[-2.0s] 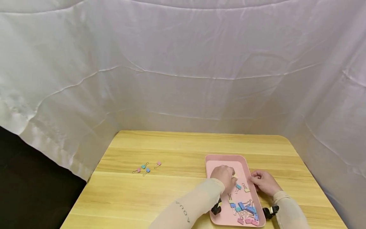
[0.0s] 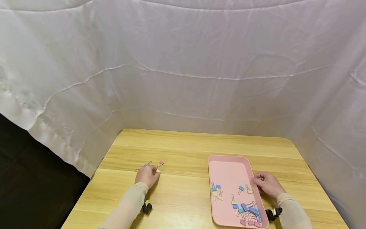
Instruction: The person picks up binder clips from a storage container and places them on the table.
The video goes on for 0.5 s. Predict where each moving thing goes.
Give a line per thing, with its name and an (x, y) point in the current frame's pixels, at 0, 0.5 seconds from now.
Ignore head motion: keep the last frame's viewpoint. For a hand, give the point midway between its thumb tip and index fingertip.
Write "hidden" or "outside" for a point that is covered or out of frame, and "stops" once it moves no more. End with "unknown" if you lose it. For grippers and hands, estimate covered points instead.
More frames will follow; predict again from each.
left hand: (160, 172) (169, 166)

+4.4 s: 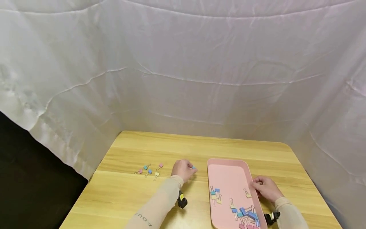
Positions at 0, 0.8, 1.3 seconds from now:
small teal binder clip: (194, 169) (168, 168) hidden
left hand: (196, 169) (173, 172) (181, 164)

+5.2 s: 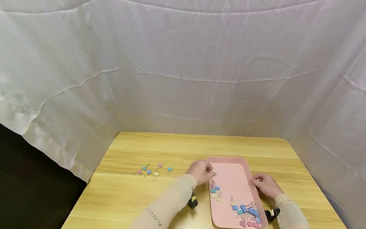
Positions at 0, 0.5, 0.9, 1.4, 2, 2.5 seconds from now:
yellow binder clip: (213, 172) (174, 171) (154, 180) (140, 182) stops
left hand: (215, 172) (176, 174) (155, 183) (143, 184) (149, 177) (182, 169)

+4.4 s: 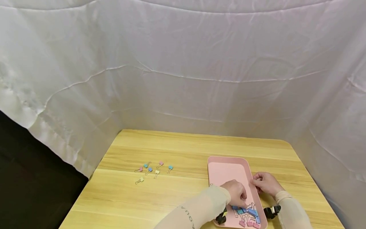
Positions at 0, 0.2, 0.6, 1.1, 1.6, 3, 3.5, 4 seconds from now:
large blue binder clip: hidden hidden hidden (245, 210) (243, 205) (225, 177) (189, 161) (172, 161)
left hand: (247, 204) (247, 207) (247, 209) (245, 212) (244, 206) (225, 177) (190, 162) (173, 162)

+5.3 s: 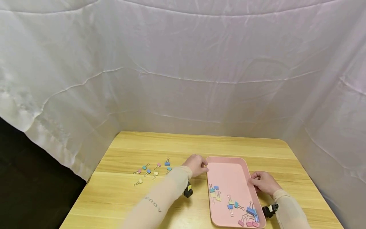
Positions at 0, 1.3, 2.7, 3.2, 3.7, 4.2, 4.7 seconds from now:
small teal binder clip: (236, 205) (237, 206) (236, 197) (220, 178) (180, 171) (151, 180) (147, 183)
left hand: (209, 167) (240, 202) (237, 200) (222, 180) (183, 174) (152, 182) (148, 186)

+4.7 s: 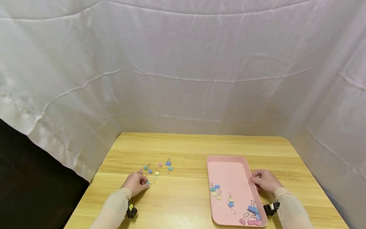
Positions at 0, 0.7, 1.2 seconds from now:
left hand: (149, 186) (168, 177) (198, 179)

